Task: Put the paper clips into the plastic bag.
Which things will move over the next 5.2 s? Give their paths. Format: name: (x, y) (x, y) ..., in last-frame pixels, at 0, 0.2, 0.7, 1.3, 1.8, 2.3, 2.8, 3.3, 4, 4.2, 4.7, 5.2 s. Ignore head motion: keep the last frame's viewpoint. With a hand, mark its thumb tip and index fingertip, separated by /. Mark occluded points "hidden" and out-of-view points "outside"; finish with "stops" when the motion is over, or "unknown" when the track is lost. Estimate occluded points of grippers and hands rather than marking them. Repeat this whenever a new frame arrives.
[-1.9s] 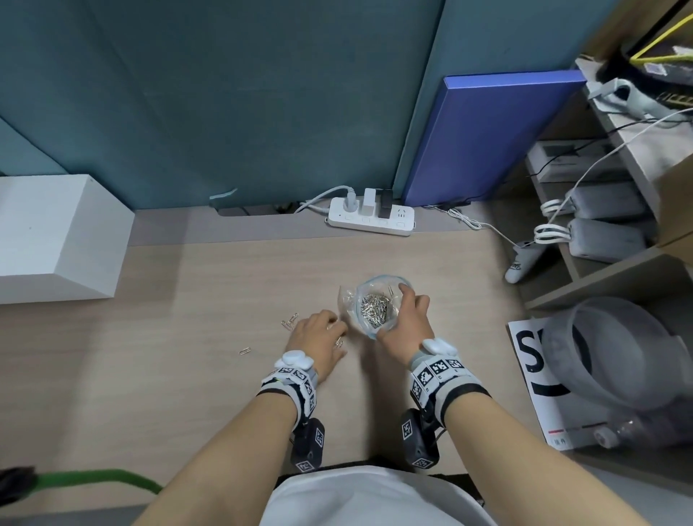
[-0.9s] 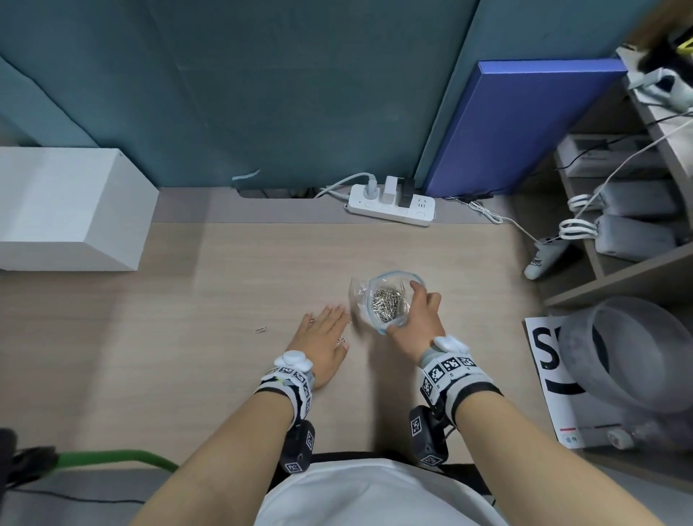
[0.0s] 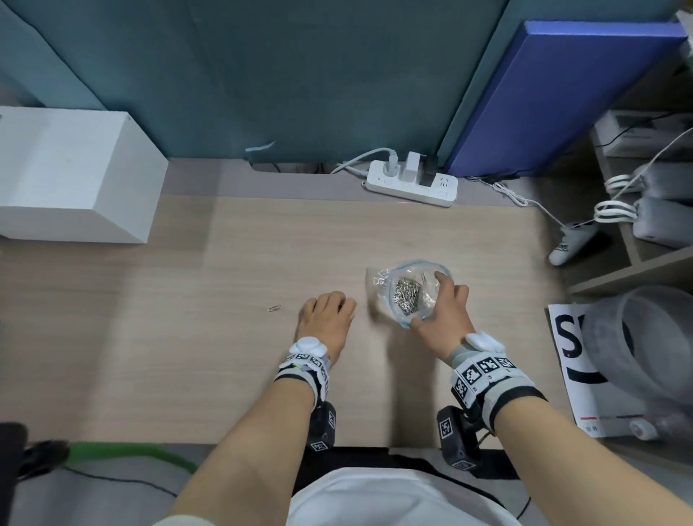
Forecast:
bunch of silver paper clips: (337, 315) (333, 314) (337, 312) (345, 299) (341, 302) (338, 305) (328, 312) (331, 309) (347, 311) (353, 308) (357, 309) (359, 314)
left hand: (349, 316)/(349, 311) (320, 310)/(318, 291) (353, 324)/(341, 296) (329, 305)/(328, 299) (418, 273)/(409, 271) (322, 272)/(329, 266) (324, 334)/(318, 315) (334, 327)/(325, 296) (330, 314)/(333, 311) (349, 297)/(352, 295) (345, 277)/(356, 269) (349, 328)/(363, 306)
right hand: (419, 316)/(438, 275) (416, 315)/(432, 273) (415, 311)/(431, 271) (415, 311)/(431, 271) (408, 310)/(423, 269) (410, 313)/(425, 271) (410, 313)/(423, 270) (413, 314)/(425, 273) (411, 314)/(425, 272) (410, 314)/(425, 272) (420, 313)/(434, 272) (417, 315)/(433, 274)

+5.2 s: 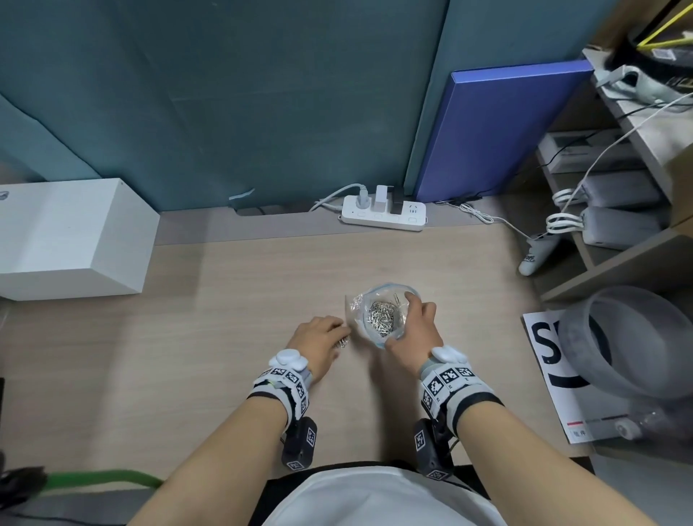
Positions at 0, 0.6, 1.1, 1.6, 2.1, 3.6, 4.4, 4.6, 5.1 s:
bunch of silver paper clips: (342, 342) (338, 349) (330, 356) (321, 363) (326, 358) (331, 353) (343, 352) (332, 361) (332, 361)
left hand: (335, 355)/(347, 333) (330, 348)/(333, 346) (337, 340)/(335, 339) (324, 319)/(327, 313) (321, 372)/(322, 353) (334, 366)/(327, 340) (339, 350)/(340, 349) (344, 316)/(345, 317) (317, 336)/(320, 325)

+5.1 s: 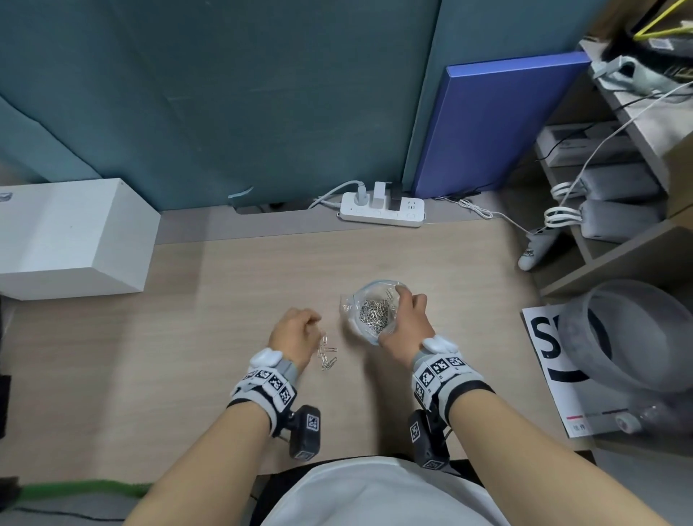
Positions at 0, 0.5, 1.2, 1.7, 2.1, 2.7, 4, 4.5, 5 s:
clear zip plastic bag: (374, 311) (372, 312) (372, 312) (372, 314) (373, 312) (371, 312) (367, 329) stops
bunch of silver paper clips: (327, 355) (331, 352) (337, 354) (353, 336) (369, 318) (370, 317) (371, 334) stops
left hand: (317, 332)/(319, 321) (327, 365)/(333, 348) (334, 355)/(333, 353) (326, 344)/(330, 342) (371, 306)/(372, 297) (319, 360)/(320, 361) (331, 376)/(328, 375) (321, 381)/(324, 367) (359, 333)/(362, 328)
right hand: (387, 334)/(395, 289) (384, 335)/(392, 290) (383, 336)/(395, 290) (384, 337)/(395, 292) (380, 334)/(390, 290) (384, 335)/(388, 296) (388, 365)/(379, 334) (382, 361)/(377, 330) (385, 356)/(375, 342)

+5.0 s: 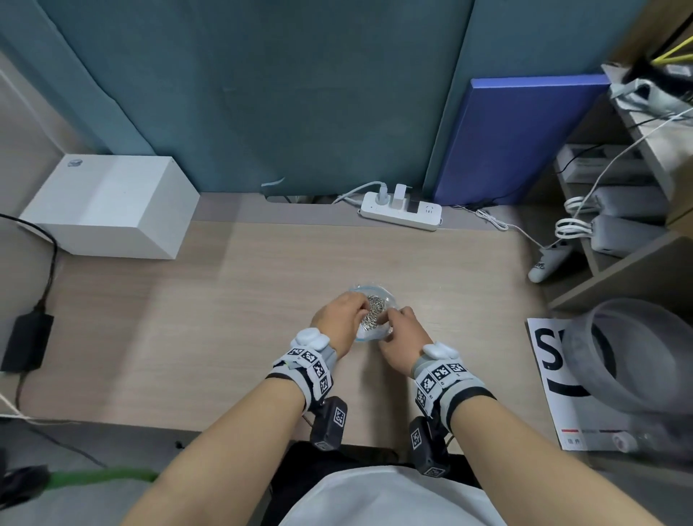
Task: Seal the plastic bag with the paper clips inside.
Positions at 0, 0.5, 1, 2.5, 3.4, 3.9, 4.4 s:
clear zip plastic bag: (374, 311) (383, 277) (374, 261) (356, 222) (338, 225) (314, 227) (332, 203)
bunch of silver paper clips: (374, 311) (385, 301) (374, 289) (353, 253) (342, 258) (305, 259) (327, 243)
left hand: (363, 314)/(366, 310) (350, 274)/(353, 274) (333, 250)/(334, 245) (342, 177)/(344, 176) (304, 213)/(300, 198) (309, 217)/(304, 190) (299, 249)/(292, 232)
right hand: (385, 339)/(377, 326) (427, 272)/(419, 271) (444, 239)/(422, 237) (383, 223)/(374, 211) (357, 197)/(361, 196) (333, 192)/(324, 190) (331, 153)/(329, 153)

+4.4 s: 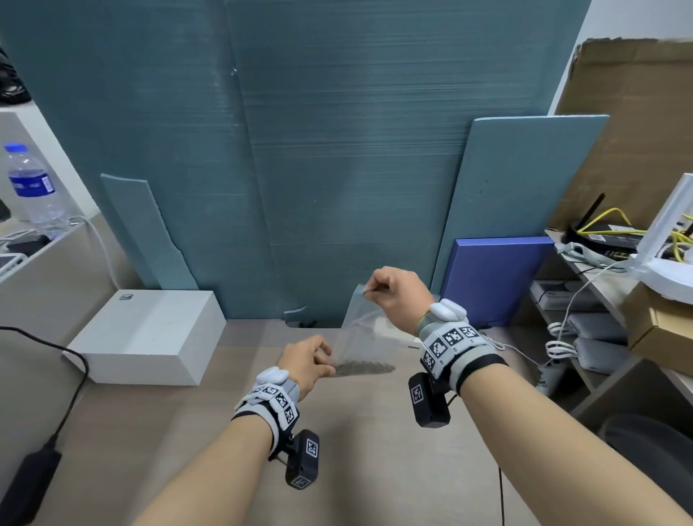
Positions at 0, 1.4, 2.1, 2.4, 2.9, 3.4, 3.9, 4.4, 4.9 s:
clear zip plastic bag: (366, 334) (364, 380) (350, 379) (351, 376) (383, 399) (371, 396) (375, 405) (386, 411) (388, 408)
bunch of silver paper clips: (363, 369) (366, 401) (338, 403) (337, 395) (389, 423) (368, 423) (369, 425) (382, 426) (384, 424)
left hand: (334, 374)/(329, 359) (358, 352)/(357, 356) (329, 352)/(329, 354) (327, 354)/(327, 354) (353, 373)/(351, 373) (357, 381)/(350, 378) (375, 383)/(373, 368) (392, 380)/(386, 381) (397, 374)/(391, 376)
right hand: (367, 297)/(368, 298) (369, 359)/(381, 359) (408, 366)/(404, 365) (401, 372)/(399, 368) (393, 364)/(392, 366) (399, 369)/(398, 367) (399, 384)/(393, 372) (400, 388)/(402, 388) (401, 382)/(405, 383)

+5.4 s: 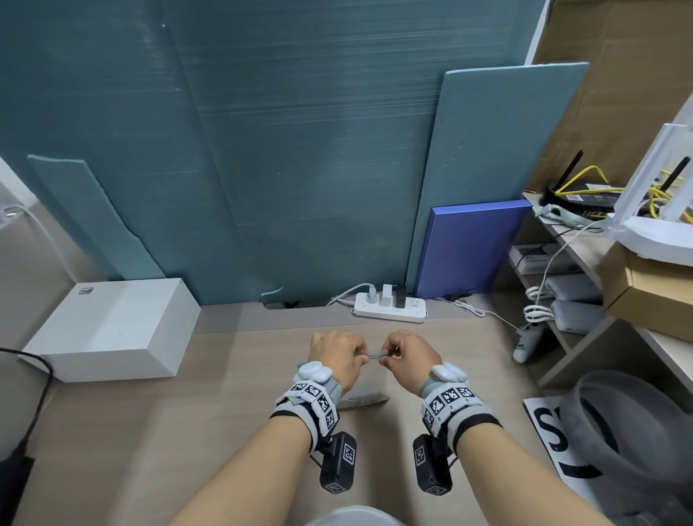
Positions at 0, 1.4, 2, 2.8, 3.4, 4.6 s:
clear zip plastic bag: (367, 383) (366, 387) (366, 390) (361, 390) (357, 389) (359, 362)
left hand: (369, 351)/(364, 355) (362, 357)/(359, 359) (360, 359)/(355, 360) (354, 358)/(351, 360) (348, 358)/(339, 360) (333, 391)/(328, 387)
right hand: (380, 361)/(385, 361) (373, 363)/(375, 366) (369, 365)/(371, 367) (365, 367)/(366, 369) (361, 361)/(359, 362) (392, 374)/(394, 378)

